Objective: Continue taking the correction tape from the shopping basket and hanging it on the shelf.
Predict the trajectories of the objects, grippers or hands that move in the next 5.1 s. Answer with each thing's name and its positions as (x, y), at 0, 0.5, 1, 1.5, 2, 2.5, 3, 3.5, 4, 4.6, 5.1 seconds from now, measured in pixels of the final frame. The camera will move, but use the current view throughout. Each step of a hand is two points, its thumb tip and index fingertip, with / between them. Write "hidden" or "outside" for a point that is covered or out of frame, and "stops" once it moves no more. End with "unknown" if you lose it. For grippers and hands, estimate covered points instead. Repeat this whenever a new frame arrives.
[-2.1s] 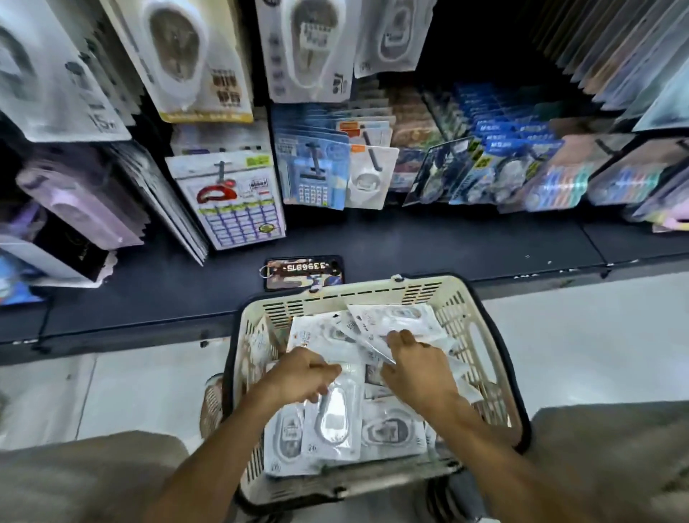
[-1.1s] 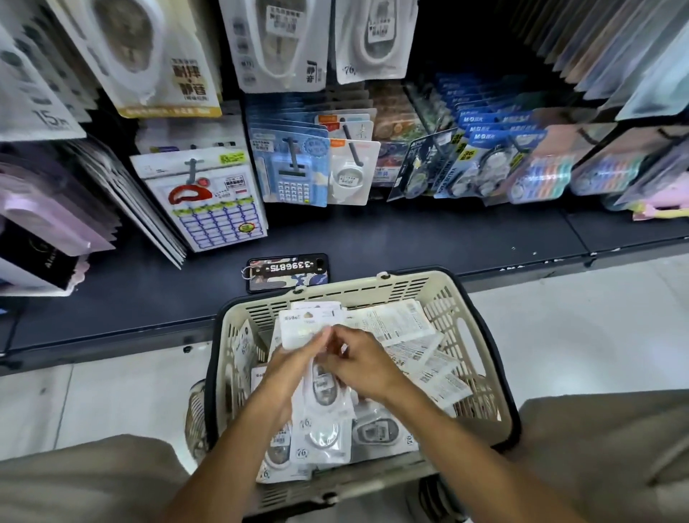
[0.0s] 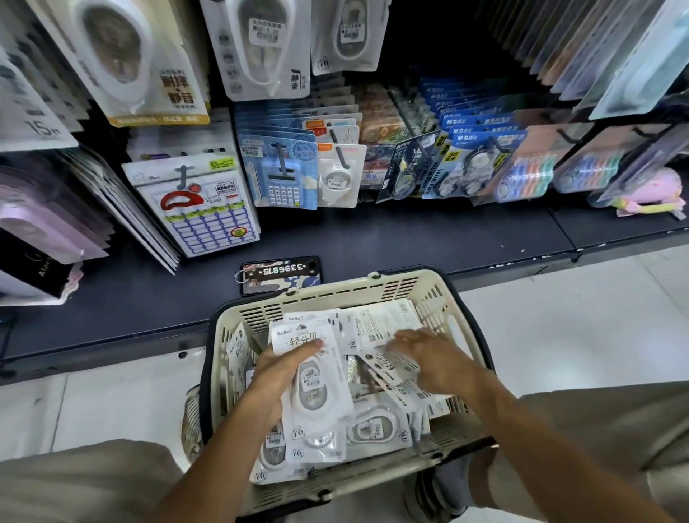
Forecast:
stack of white correction tape packs: (314, 383) (318, 387) (320, 384) (321, 393) (320, 403) (338, 423) (339, 402) (342, 357) (363, 281) (220, 93) (263, 59)
white correction tape pack: hidden hidden (387, 374) (395, 368) (335, 416) (337, 432) (340, 411) (349, 347) (395, 258) outside outside
white correction tape pack: (385, 361) (342, 351) hidden hidden hidden hidden hidden hidden hidden hidden hidden
left hand: (326, 342)/(302, 347) (317, 324)/(324, 339) (329, 347)/(311, 348) (331, 367)/(318, 342) (329, 355)/(321, 344) (359, 423)/(353, 371) (364, 390)/(349, 355) (346, 347)/(333, 329) (364, 294)/(343, 237) (200, 48)/outside outside
right hand: (410, 369)/(385, 348) (356, 326)/(355, 341) (448, 389)/(424, 361) (430, 358)/(390, 333) (338, 375)/(344, 366) (341, 391)/(344, 374) (341, 363)/(332, 371) (354, 338)/(364, 341) (407, 259)/(407, 245) outside/(472, 12) (329, 11)/outside

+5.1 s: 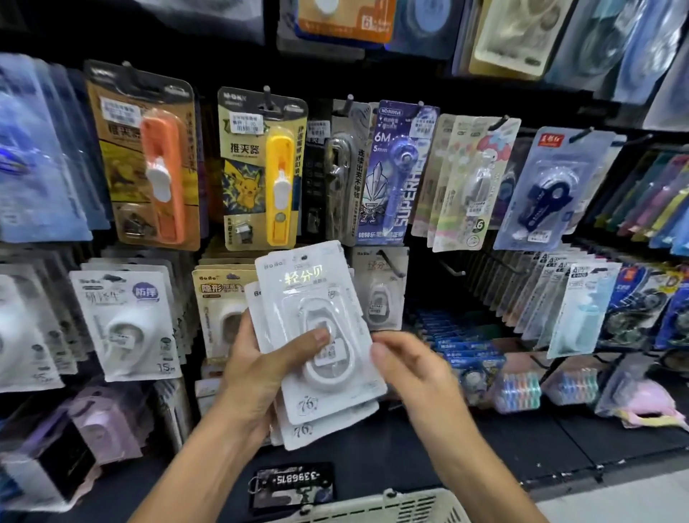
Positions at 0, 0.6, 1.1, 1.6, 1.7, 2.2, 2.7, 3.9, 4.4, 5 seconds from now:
stack of white correction tape packs: (320, 340) (288, 353) (316, 359) (291, 357) (294, 354) (341, 332) (313, 313) (381, 296) stops
white correction tape pack: hidden (412, 334) (380, 274) (380, 274) (380, 274) hidden hidden hidden hidden hidden
white correction tape pack: hidden hidden hidden (418, 336) (421, 335) (404, 295) hidden hidden hidden hidden
white correction tape pack: hidden hidden hidden hidden hidden (350, 333) (395, 319) hidden hidden hidden
left hand: (328, 350)/(302, 302) (306, 342)/(288, 301) (347, 347)/(316, 310) (301, 335)/(285, 298) (307, 336)/(288, 300) (346, 334)/(336, 315) (304, 321)/(305, 299) (320, 359)/(312, 295) (323, 378)/(313, 324) outside
right hand: (366, 349)/(366, 335) (437, 351)/(432, 361) (345, 394)/(362, 357) (438, 341)/(457, 324) (439, 341)/(455, 325) (348, 367)/(358, 347) (419, 354)/(439, 326) (376, 347)/(379, 302) (371, 355)/(369, 311) outside

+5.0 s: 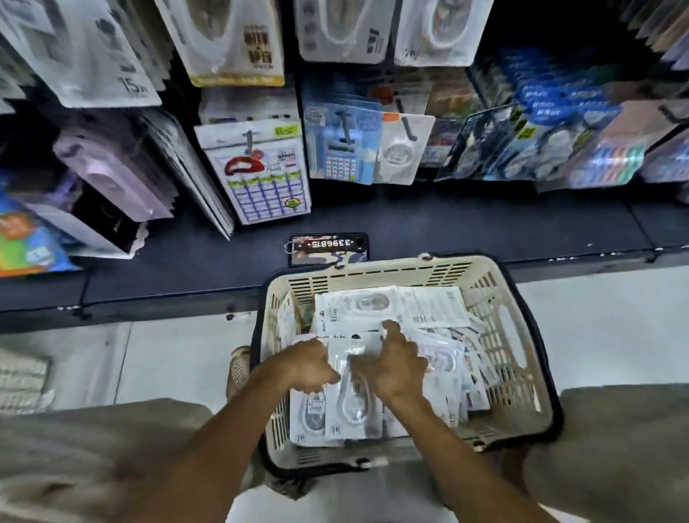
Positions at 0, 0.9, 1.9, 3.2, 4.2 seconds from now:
stack of white correction tape packs: (353, 388) (295, 303) (279, 300) (305, 321) (376, 324)
left hand: (334, 378)/(321, 382) (305, 284)/(300, 269) (299, 277)/(270, 264) (331, 308)/(308, 283) (385, 364)/(358, 299)
right hand: (349, 361)/(378, 329) (320, 378)/(326, 365) (325, 375)/(332, 377) (357, 331)/(373, 312) (380, 349)/(380, 309)

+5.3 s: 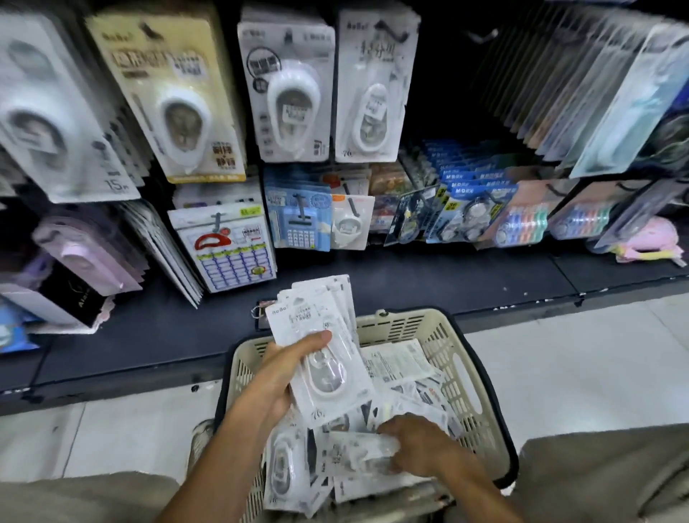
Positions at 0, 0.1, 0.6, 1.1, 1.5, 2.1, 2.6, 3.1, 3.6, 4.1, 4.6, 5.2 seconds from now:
stack of white correction tape packs: (321, 354) (327, 313) (305, 177) (323, 187) (315, 169) (299, 143) (269, 123) (311, 138) (239, 126) (257, 137) (354, 148) (355, 126)
white correction tape pack: (361, 453) (388, 370) (417, 89) (393, 63) hidden hidden hidden hidden hidden hidden hidden hidden
white correction tape pack: hidden hidden hidden hidden (410, 67) (391, 21) hidden hidden hidden hidden hidden hidden
white correction tape pack: hidden hidden hidden hidden hidden hidden (420, 112) (400, 34) hidden hidden hidden hidden
white correction tape pack: hidden hidden hidden hidden hidden hidden hidden (299, 51) (380, 51) (389, 64) outside outside
white correction tape pack: hidden hidden hidden hidden hidden hidden hidden hidden hidden hidden (383, 89) (510, 102)
left hand: (335, 336)/(332, 326) (341, 301)/(340, 290) (318, 121)/(321, 115) (363, 149)/(341, 115) (358, 130)/(325, 105) (340, 98)/(296, 74) (274, 76)/(254, 56) (355, 98)/(316, 79) (277, 68)/(275, 57) (292, 115)/(276, 92) (408, 119)/(379, 96) (390, 95)/(374, 70)
right hand: (381, 454)/(376, 431) (389, 387)/(386, 366) (434, 116)/(431, 119) (417, 127)/(427, 105) (418, 102)/(410, 126) (357, 136)/(372, 108) (434, 131)/(434, 127) (314, 152)/(336, 130) (378, 114)/(386, 100) (362, 139)/(373, 86) (388, 152)/(394, 135) (535, 128)/(534, 128)

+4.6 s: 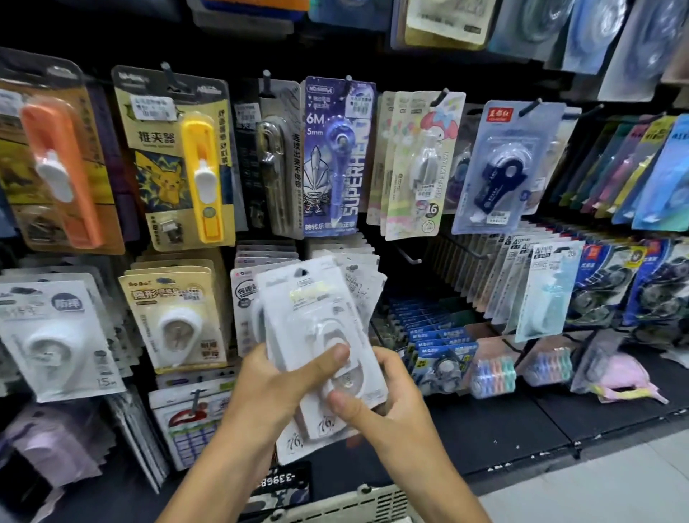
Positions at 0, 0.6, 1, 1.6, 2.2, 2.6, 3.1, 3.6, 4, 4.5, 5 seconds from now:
stack of white correction tape packs: (318, 356) (319, 335) (281, 332) (358, 330) (346, 302) (347, 305) (348, 302) (348, 319) stops
white correction tape pack: (328, 343) (435, 319) (431, 319) (414, 254) hidden hidden hidden hidden hidden hidden hidden
white correction tape pack: hidden hidden hidden (358, 330) (425, 319) (432, 318) (402, 298) stops
left hand: (349, 359)/(332, 328) (338, 333)/(328, 305) (299, 326)/(288, 302) (371, 295)/(366, 292) (365, 340)/(369, 284) (363, 344)/(367, 289) (358, 350)/(364, 296) (335, 418)/(336, 386) outside outside outside
right hand: (337, 382)/(346, 353) (460, 334)/(459, 334) (453, 339)/(455, 337) (375, 345)/(385, 316) (451, 325)/(455, 304) (455, 324)/(458, 304) (429, 329)/(452, 313) (395, 410)/(389, 401) outside outside outside

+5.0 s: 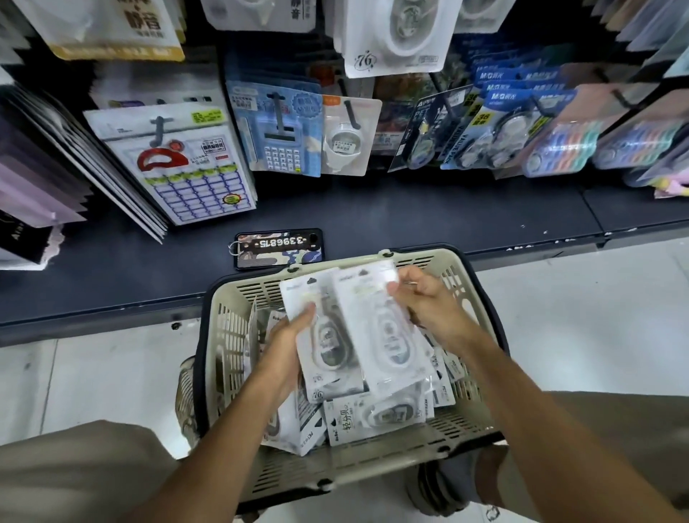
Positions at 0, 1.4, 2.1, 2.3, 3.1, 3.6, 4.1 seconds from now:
stack of white correction tape packs: (326, 340) (343, 336) outside outside outside outside outside
white correction tape pack: hidden (404, 296) outside outside hidden hidden hidden
left hand: (324, 307)/(337, 311) (359, 341)/(343, 312) outside outside outside outside outside
right hand: (377, 292)/(382, 299) (408, 317)/(416, 304) outside outside (653, 9)/(642, 5) outside outside

